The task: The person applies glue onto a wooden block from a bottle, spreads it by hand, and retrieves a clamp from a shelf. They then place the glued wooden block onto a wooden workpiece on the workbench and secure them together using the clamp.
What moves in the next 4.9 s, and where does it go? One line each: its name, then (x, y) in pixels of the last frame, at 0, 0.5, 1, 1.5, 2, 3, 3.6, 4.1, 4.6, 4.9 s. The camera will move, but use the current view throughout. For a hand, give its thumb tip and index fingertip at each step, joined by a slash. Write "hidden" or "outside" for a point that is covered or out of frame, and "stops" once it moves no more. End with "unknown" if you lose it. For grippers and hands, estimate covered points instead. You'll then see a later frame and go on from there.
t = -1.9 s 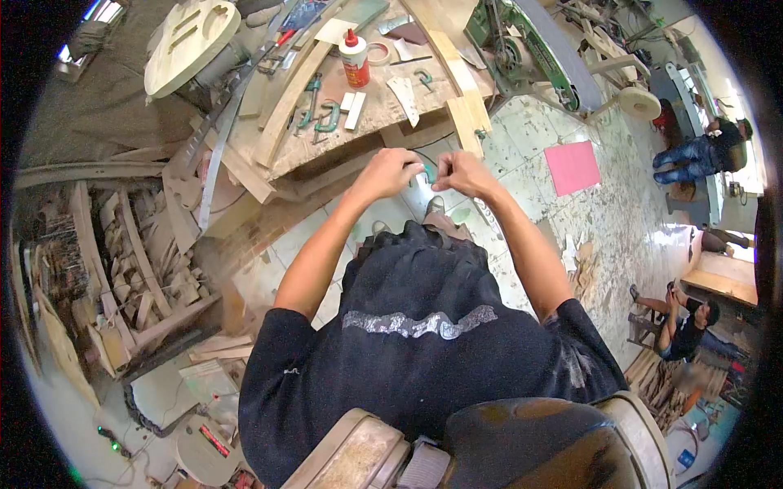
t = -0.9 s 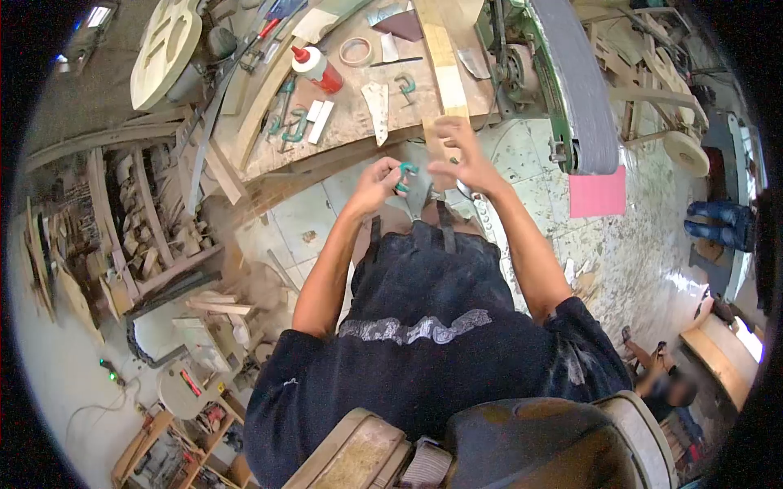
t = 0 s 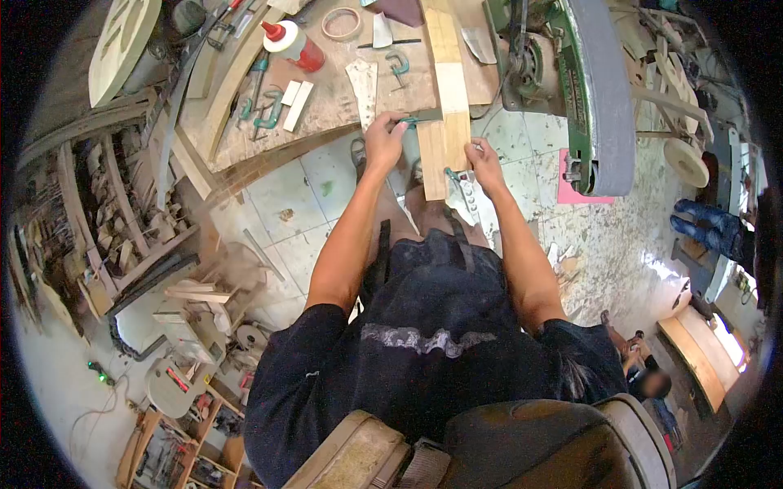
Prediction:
small green C-clamp: (407, 123) (416, 118) (430, 118) stops
left hand: (403, 125)/(403, 118) (407, 121)/(406, 113) (422, 115)/(429, 110) stops
right hand: (465, 145)/(464, 143) (466, 145)/(465, 144) (466, 146)/(469, 143) (450, 128)/(446, 114) (443, 118)/(448, 115) (443, 123)/(439, 122) (442, 128)/(439, 123) (440, 130)/(442, 126) (444, 126)/(446, 121) (444, 127)/(435, 119)

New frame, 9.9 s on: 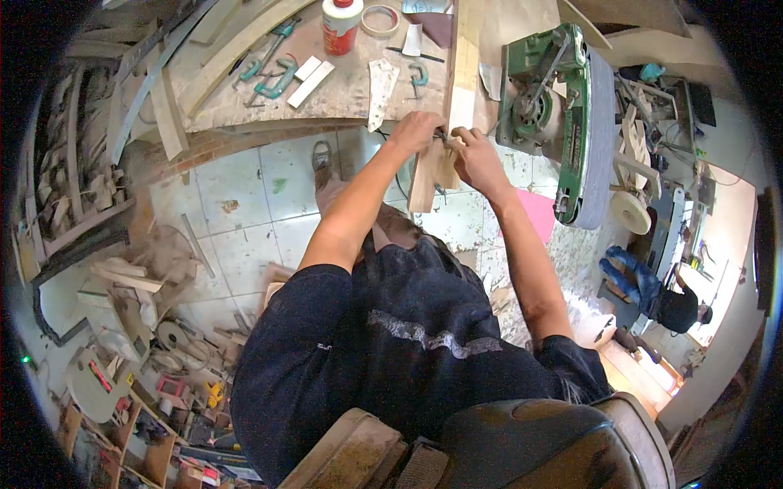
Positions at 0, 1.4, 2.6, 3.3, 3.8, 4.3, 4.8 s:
longer pale wooden block: (310, 84) (311, 83) (385, 159) (340, 108) (314, 81) stops
short pale wooden block: (307, 68) (307, 68) (307, 68) (307, 68) (378, 129) (409, 141) (441, 158)
left hand: (432, 129)/(442, 128) (296, 101)/(291, 94) (363, 185)/(365, 164) (302, 81)/(308, 85) (369, 139)/(388, 133) (400, 140)/(410, 144) (431, 154)/(440, 160)
right hand: (459, 153)/(454, 143) (439, 173)/(438, 170) (388, 157)/(386, 149) (342, 103)/(349, 109) (389, 140)/(387, 121) (421, 150)/(418, 128) (453, 169)/(448, 148)

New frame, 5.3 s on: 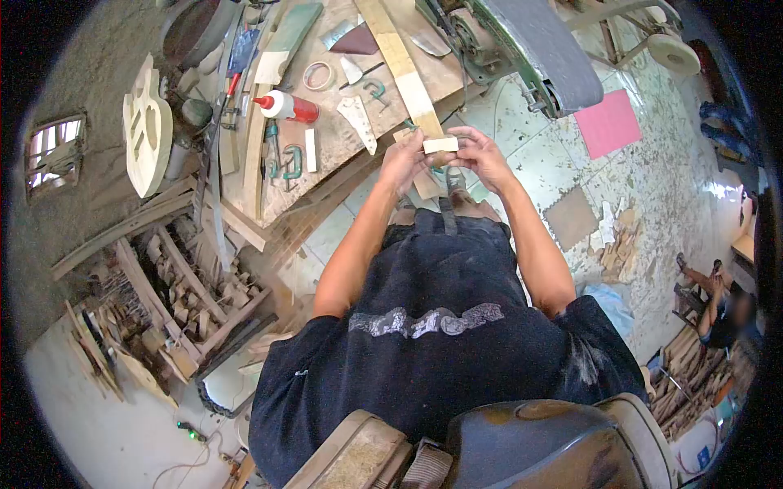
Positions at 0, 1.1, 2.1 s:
short pale wooden block: (440, 145) (450, 128) (445, 124)
left hand: (417, 130)/(431, 137) (374, 192)/(379, 193) (380, 226)/(381, 230)
right hand: (458, 147)/(450, 134) (451, 132)/(450, 122) (447, 128)/(447, 116)

